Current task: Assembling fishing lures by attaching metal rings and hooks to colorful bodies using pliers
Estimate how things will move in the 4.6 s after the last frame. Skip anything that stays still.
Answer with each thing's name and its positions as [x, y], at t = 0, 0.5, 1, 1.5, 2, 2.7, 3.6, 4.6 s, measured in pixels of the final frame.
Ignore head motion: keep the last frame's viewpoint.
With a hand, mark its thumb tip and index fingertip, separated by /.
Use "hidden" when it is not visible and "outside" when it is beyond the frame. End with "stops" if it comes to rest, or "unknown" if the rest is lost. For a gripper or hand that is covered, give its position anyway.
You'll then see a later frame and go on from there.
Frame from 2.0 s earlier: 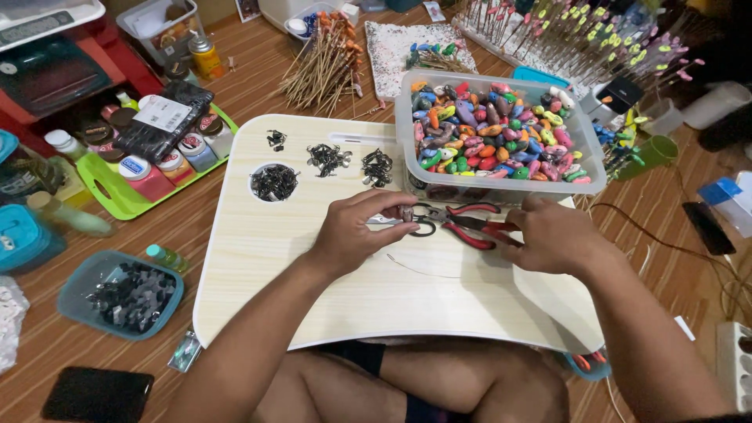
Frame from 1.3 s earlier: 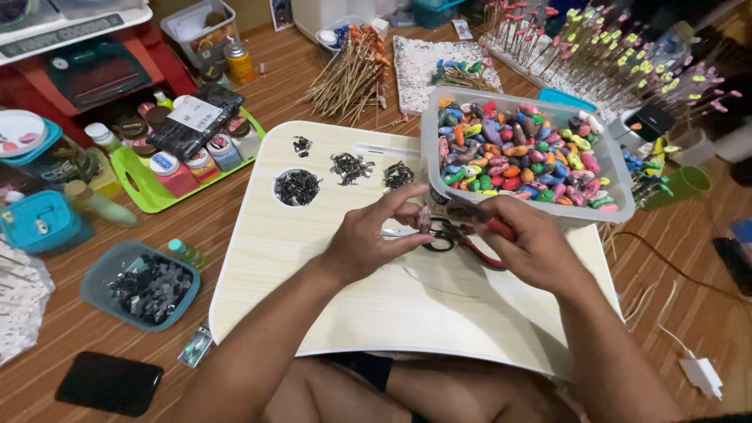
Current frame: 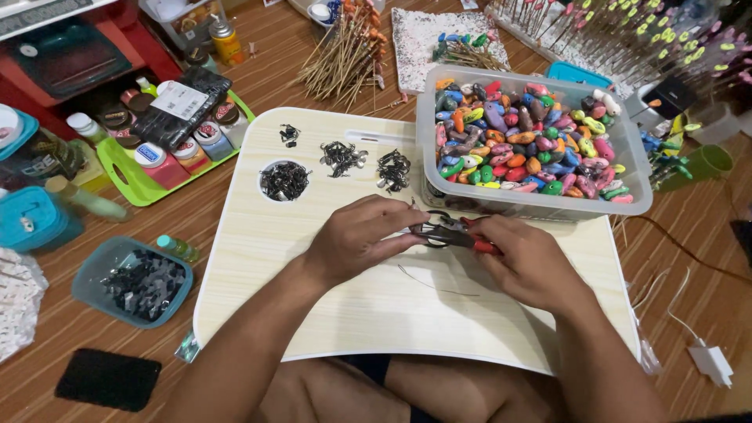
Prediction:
right hand: [482, 259]/[473, 240] [478, 263]/[475, 248] [473, 264]/[480, 256] [467, 254]/[476, 248] [462, 233]/[471, 233] [480, 247]/[480, 234] [482, 253]/[476, 231] [471, 233]/[479, 229]

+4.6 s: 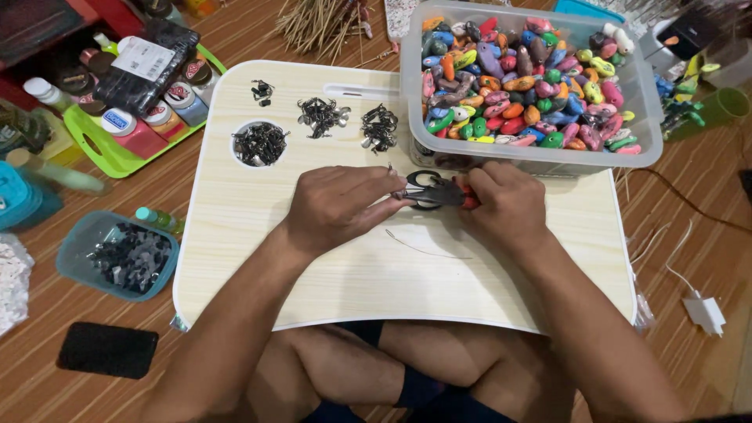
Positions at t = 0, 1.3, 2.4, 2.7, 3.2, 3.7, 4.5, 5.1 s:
red-handled long-nose pliers: [449, 196] [446, 201] [446, 197] [442, 190] [419, 206] hidden hidden hidden
brownish lure body: [397, 192] [397, 195] [396, 192] [390, 179] [402, 171] [412, 187] [419, 193] [416, 197]
left hand: [403, 195]/[400, 184] [407, 200]/[400, 185] [403, 196]/[399, 182] [396, 187]/[395, 167] [393, 173]/[406, 151] [410, 200]/[405, 177] [414, 206]/[425, 182] [412, 206]/[423, 183]
right hand: [464, 194]/[472, 189] [459, 206]/[468, 195] [462, 200]/[470, 189] [458, 205]/[466, 187] [433, 226]/[432, 195] [427, 204]/[432, 169] [442, 204]/[443, 183] [439, 207]/[439, 186]

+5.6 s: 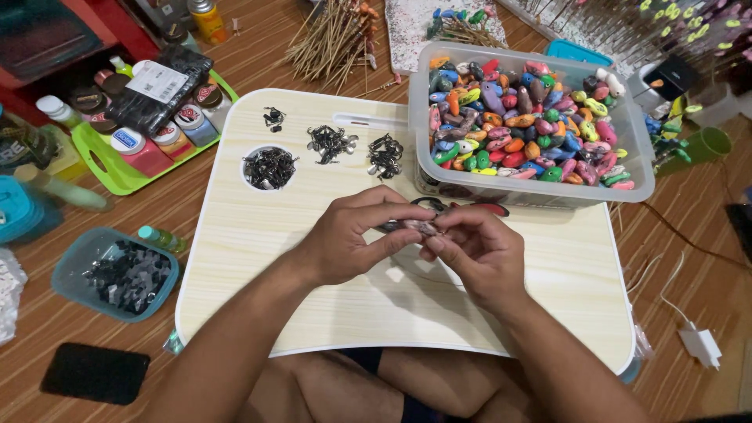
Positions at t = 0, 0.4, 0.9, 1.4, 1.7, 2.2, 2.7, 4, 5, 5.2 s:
left hand: [415, 240]/[426, 215] [417, 237]/[432, 209] [409, 226]/[423, 200] [410, 222]/[426, 205] [419, 244]/[419, 200] [424, 251]/[426, 215] [419, 243]/[426, 218] [415, 229]/[413, 216] [411, 220]/[423, 194] [413, 223]/[422, 204]
right hand: [436, 244]/[442, 222] [436, 244]/[445, 224] [425, 250]/[441, 235] [422, 252]/[440, 235] [423, 245]/[438, 219] [425, 237]/[420, 216] [431, 230]/[426, 214] [444, 231]/[452, 220] [430, 237]/[441, 212] [429, 238]/[442, 214]

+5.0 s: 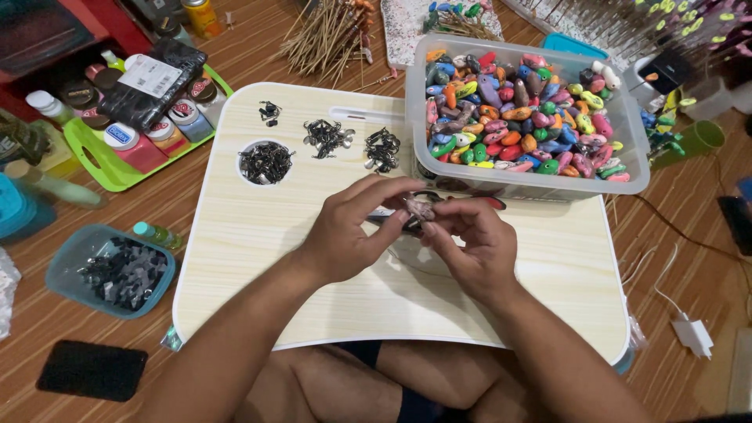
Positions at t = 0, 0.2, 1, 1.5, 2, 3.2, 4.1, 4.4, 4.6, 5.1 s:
left hand: [409, 211]/[421, 185] [411, 215]/[420, 196] [409, 208]/[404, 179] [409, 205]/[416, 183] [413, 214]/[420, 188] [406, 209]/[402, 170] [402, 202]/[389, 150] [404, 199]/[390, 155] [402, 197]/[392, 157] [418, 216]/[416, 184]
right hand: [428, 229]/[439, 203] [427, 230]/[440, 205] [427, 223]/[426, 209] [440, 215]/[429, 213] [437, 222]/[434, 219] [425, 226]/[427, 222] [428, 223]/[427, 222] [420, 222]/[429, 216] [425, 220]/[425, 220] [420, 218]/[424, 214]

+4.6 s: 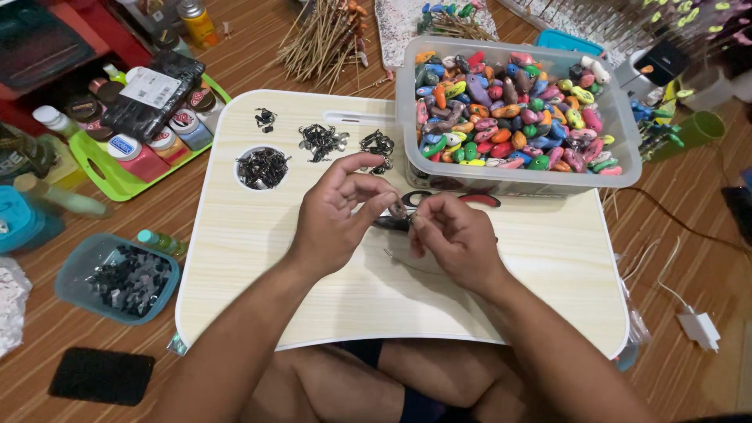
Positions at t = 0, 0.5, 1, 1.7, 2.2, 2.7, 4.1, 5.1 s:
red-handled long-nose pliers: [398, 224] [398, 224] [398, 224] [416, 231] [479, 244] stops
black-handled scissors: [412, 201] [412, 201] [412, 201] [412, 201] [412, 201] [409, 217] [342, 256] [314, 285]
red-and-black cutting pliers: [474, 200] [474, 200] [474, 200] [474, 200] [458, 211] [486, 207] stops
brownish lure body: [397, 208] [398, 204] [383, 197] [374, 210] [363, 194] [360, 183] [353, 167] [332, 171]
dark metal fishing hook: [410, 216] [410, 214] [408, 222] [401, 268] stops
left hand: [391, 199]/[380, 161] [408, 218]/[406, 186] [386, 202]/[392, 182] [380, 227]/[388, 203] [374, 222]/[375, 209] [372, 206]/[374, 192] [344, 167]/[342, 137] [313, 162]/[335, 139]
right hand: [417, 222]/[417, 222] [412, 220]/[416, 216] [412, 230]/[418, 228] [440, 226]/[441, 220] [462, 227]/[461, 206] [427, 224]/[424, 203] [417, 261]/[413, 274] [413, 268]/[411, 278]

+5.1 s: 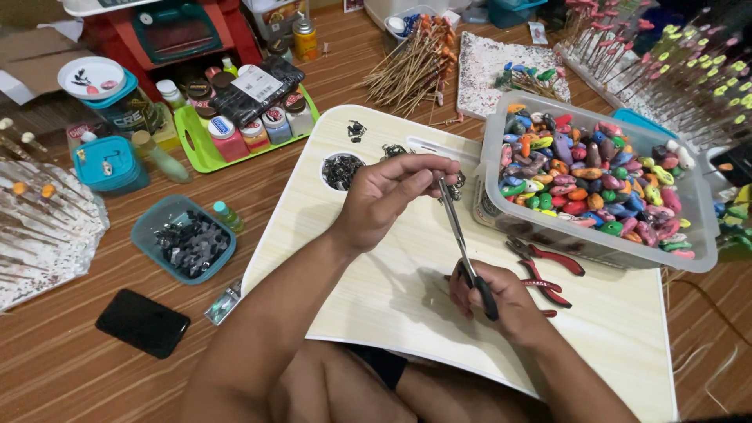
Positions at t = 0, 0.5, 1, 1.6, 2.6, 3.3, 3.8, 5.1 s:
black-handled scissors: [464, 256] [465, 255] [463, 255] [465, 255] [478, 253] stops
brownish lure body: [436, 184] [435, 186] [432, 186] [433, 183] [434, 178] [440, 210] stops
left hand: [425, 172]/[446, 158] [428, 174]/[446, 159] [425, 174]/[441, 162] [424, 173]/[439, 159] [419, 173]/[434, 158] [445, 212]/[442, 192] [445, 220]/[444, 201] [445, 223]/[441, 205]
right hand: [476, 293]/[465, 304] [469, 292]/[471, 307] [470, 292]/[473, 306] [471, 293]/[474, 308] [479, 296]/[479, 303] [478, 273]/[505, 266] [485, 271]/[512, 266] [484, 274]/[512, 277]

